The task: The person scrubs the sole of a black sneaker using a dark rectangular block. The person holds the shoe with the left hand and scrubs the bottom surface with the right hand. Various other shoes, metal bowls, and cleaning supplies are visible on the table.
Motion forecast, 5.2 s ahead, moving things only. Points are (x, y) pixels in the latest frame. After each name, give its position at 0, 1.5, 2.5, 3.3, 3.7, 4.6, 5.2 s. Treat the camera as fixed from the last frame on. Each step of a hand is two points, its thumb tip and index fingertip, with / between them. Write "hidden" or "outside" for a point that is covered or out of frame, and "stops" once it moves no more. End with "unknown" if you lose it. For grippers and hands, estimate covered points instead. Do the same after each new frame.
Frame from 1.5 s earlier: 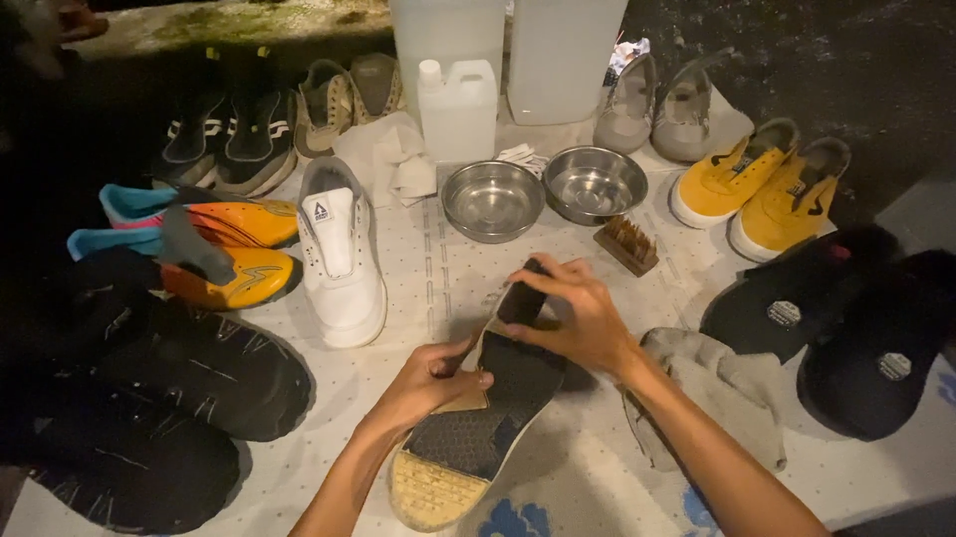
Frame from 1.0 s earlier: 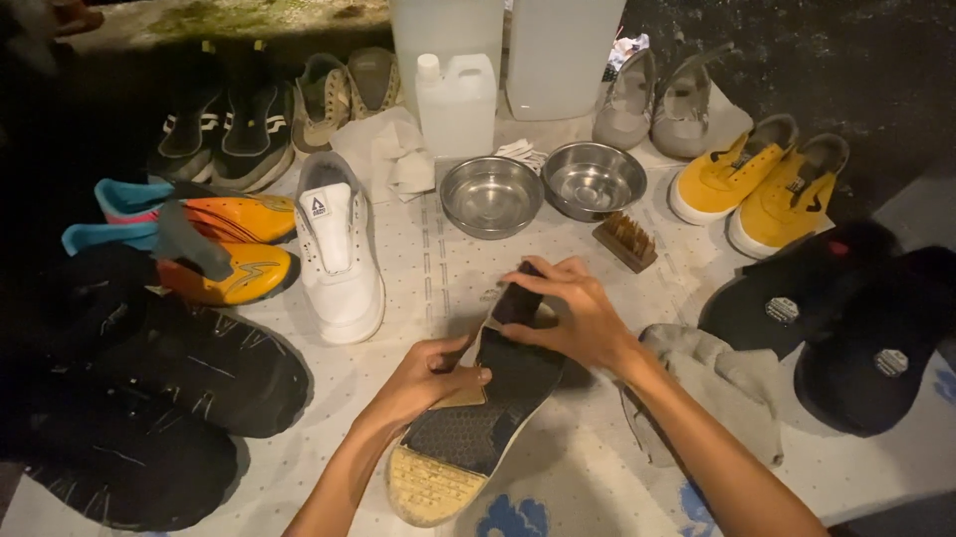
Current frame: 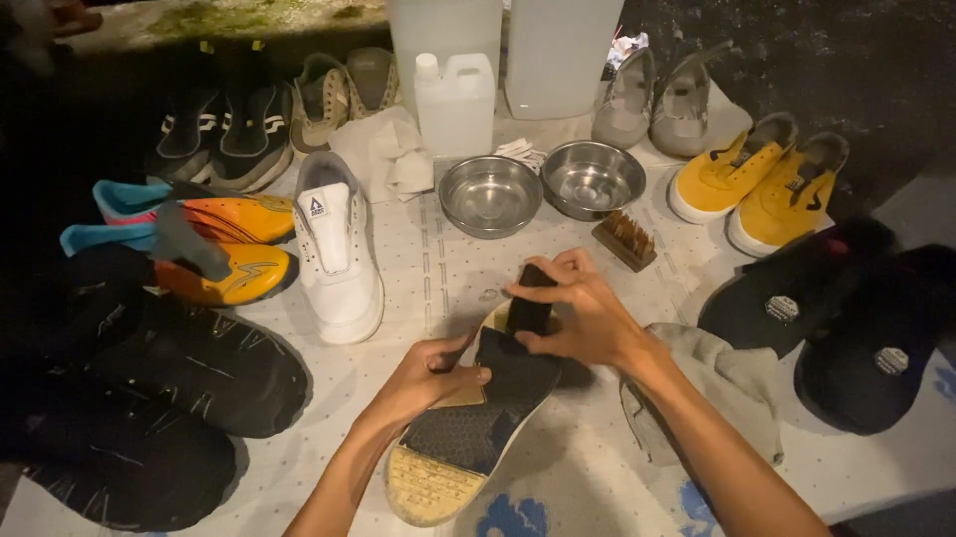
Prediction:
dark rectangular scrubbing block: (530, 301) (536, 289) (529, 304) (536, 302) (551, 288) (540, 296) (542, 283)
left hand: (495, 380)/(494, 371) (487, 382)/(484, 324) (489, 374)/(488, 315) stops
right hand: (522, 340)/(503, 286) (529, 326)/(512, 274) (524, 342)/(503, 291) (529, 334)/(513, 287) (537, 318)/(538, 274) (525, 323)/(518, 277) (522, 307)/(529, 269)

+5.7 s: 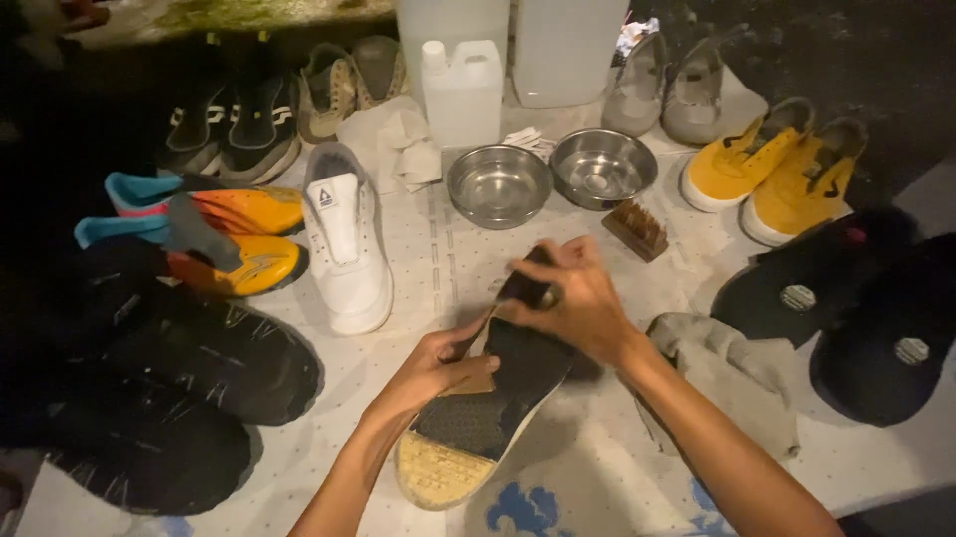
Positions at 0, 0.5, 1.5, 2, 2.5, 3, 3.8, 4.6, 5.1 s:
sneaker with black and tan sole: (481, 394) (483, 392) (484, 394) (482, 396) (472, 393) (463, 393) stops
dark rectangular scrubbing block: (526, 282) (514, 283) (530, 295) (556, 286) (563, 295) (560, 301) (566, 301) (553, 296) (563, 299)
left hand: (493, 366)/(501, 324) (494, 368)/(499, 334) (498, 372)/(497, 316) (496, 364)/(493, 307) (495, 363)/(495, 323) (489, 369)/(491, 323) (482, 361)/(487, 316) (493, 421)/(479, 378) (496, 420)/(478, 376)
right hand: (502, 313)/(507, 262) (501, 324)/(489, 271) (517, 327)/(508, 281) (545, 311)/(536, 271) (556, 325)/(535, 282) (559, 342)/(535, 295) (561, 337)/(539, 289) (566, 341)/(528, 294) (573, 341)/(539, 297)

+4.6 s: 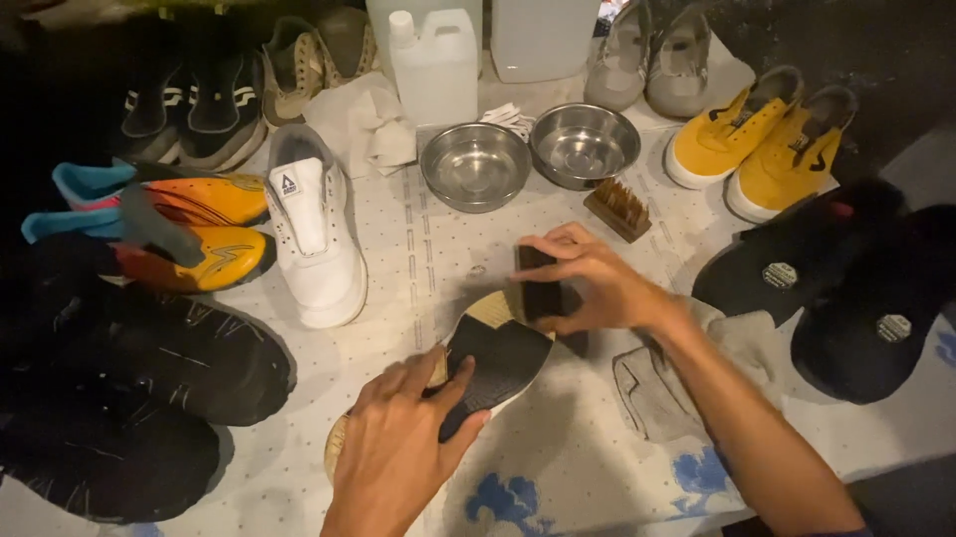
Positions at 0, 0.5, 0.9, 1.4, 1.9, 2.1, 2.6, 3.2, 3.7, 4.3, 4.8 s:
dark rectangular scrubbing block: (539, 283) (550, 287) (544, 283) (560, 295) (536, 265) (558, 278) (529, 263) (539, 282) (521, 267) (552, 289) (545, 282)
right hand: (554, 330)/(512, 282) (561, 330)/(524, 286) (551, 328)/(518, 281) (570, 339)/(536, 293) (530, 307)/(511, 260) (560, 316)/(530, 274) (524, 310)/(505, 262) (540, 322)/(512, 277) (512, 312)/(494, 266) (566, 333)/(523, 292) (557, 326)/(515, 285)

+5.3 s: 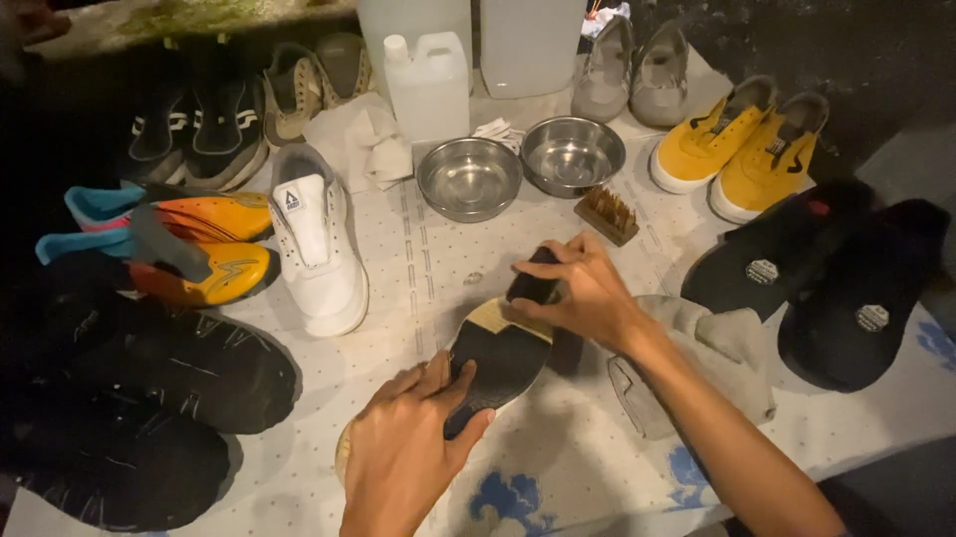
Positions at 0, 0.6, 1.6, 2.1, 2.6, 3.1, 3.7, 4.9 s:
sneaker with black and tan sole: (448, 395) (448, 399) (450, 397) (450, 397) (446, 398) (431, 381) (439, 392) (441, 393)
dark rectangular scrubbing block: (535, 279) (509, 285) (540, 280) (549, 278) (554, 285) (557, 290) (552, 293) (557, 309)
left hand: (482, 418)/(465, 377) (484, 420)/(466, 376) (485, 415)/(465, 374) (481, 416)/(462, 379) (477, 416)/(460, 377) (466, 400)/(449, 356) (472, 414)/(455, 374) (474, 416)/(456, 377)
right hand: (513, 316)/(514, 272) (489, 310)/(498, 270) (533, 312)/(523, 271) (541, 317)/(527, 272) (552, 323)/(533, 276) (565, 331)/(538, 283) (560, 338)/(526, 291) (577, 353)/(537, 308)

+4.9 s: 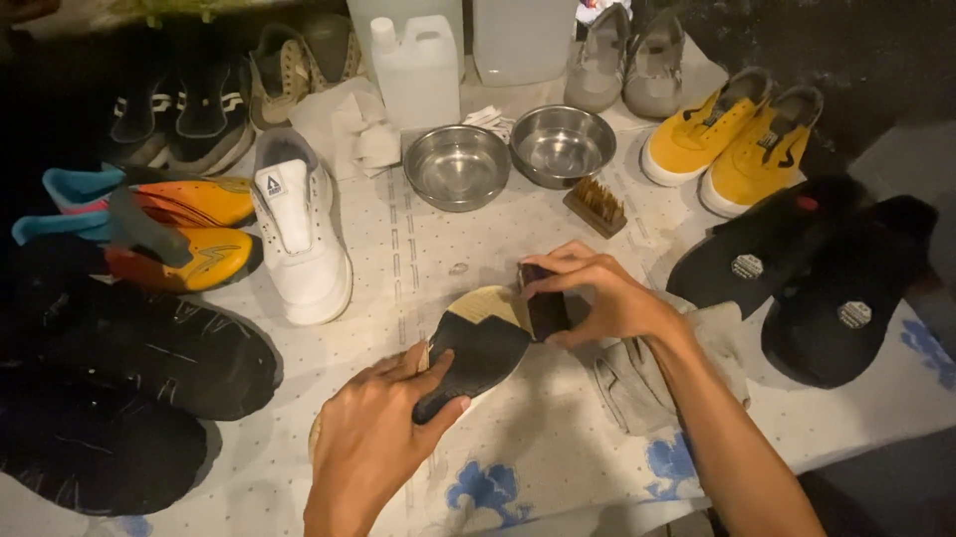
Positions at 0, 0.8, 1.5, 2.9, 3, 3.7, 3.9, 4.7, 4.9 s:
dark rectangular scrubbing block: (544, 301) (527, 264) (510, 273) (489, 278) (475, 292) (500, 293) (496, 298) (524, 280) (522, 277)
right hand: (563, 346)/(524, 300) (519, 299)/(509, 257) (486, 298)/(500, 259) (470, 305)/(477, 265) (455, 327)/(452, 282) (476, 308)/(490, 276) (473, 311)/(488, 286) (510, 309)/(511, 271) (507, 313)/(506, 269)

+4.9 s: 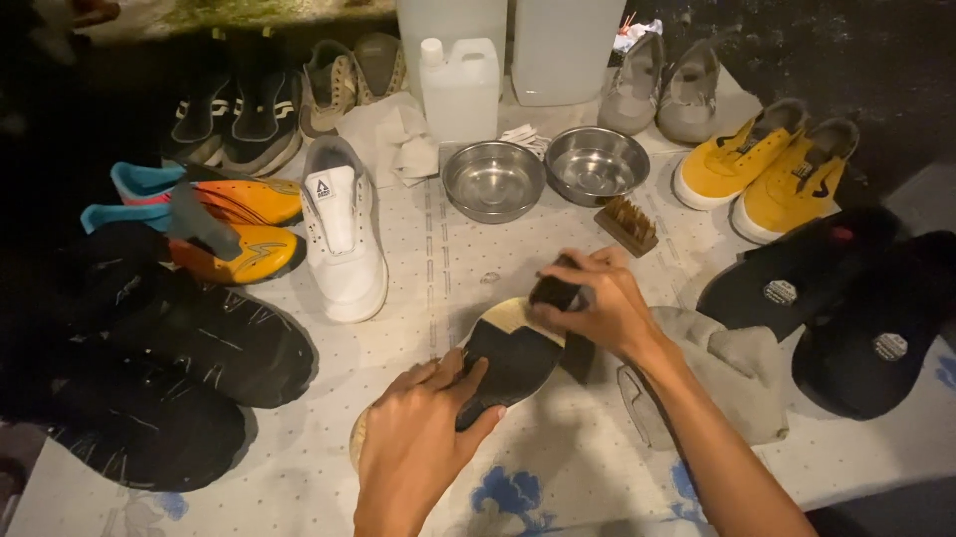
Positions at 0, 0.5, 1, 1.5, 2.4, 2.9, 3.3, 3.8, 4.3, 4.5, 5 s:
dark rectangular scrubbing block: (556, 285) (558, 293) (563, 303) (557, 295) (551, 285) (558, 291) (553, 288) (527, 274) (530, 282) (551, 294) (541, 274)
right hand: (539, 320)/(540, 276) (555, 333)/(539, 284) (567, 345)/(538, 292) (558, 336)/(533, 288) (545, 324)/(528, 280) (556, 333)/(533, 287) (546, 329)/(534, 281) (512, 316)/(507, 267) (520, 321)/(506, 278) (552, 336)/(530, 292) (531, 314)/(523, 268)

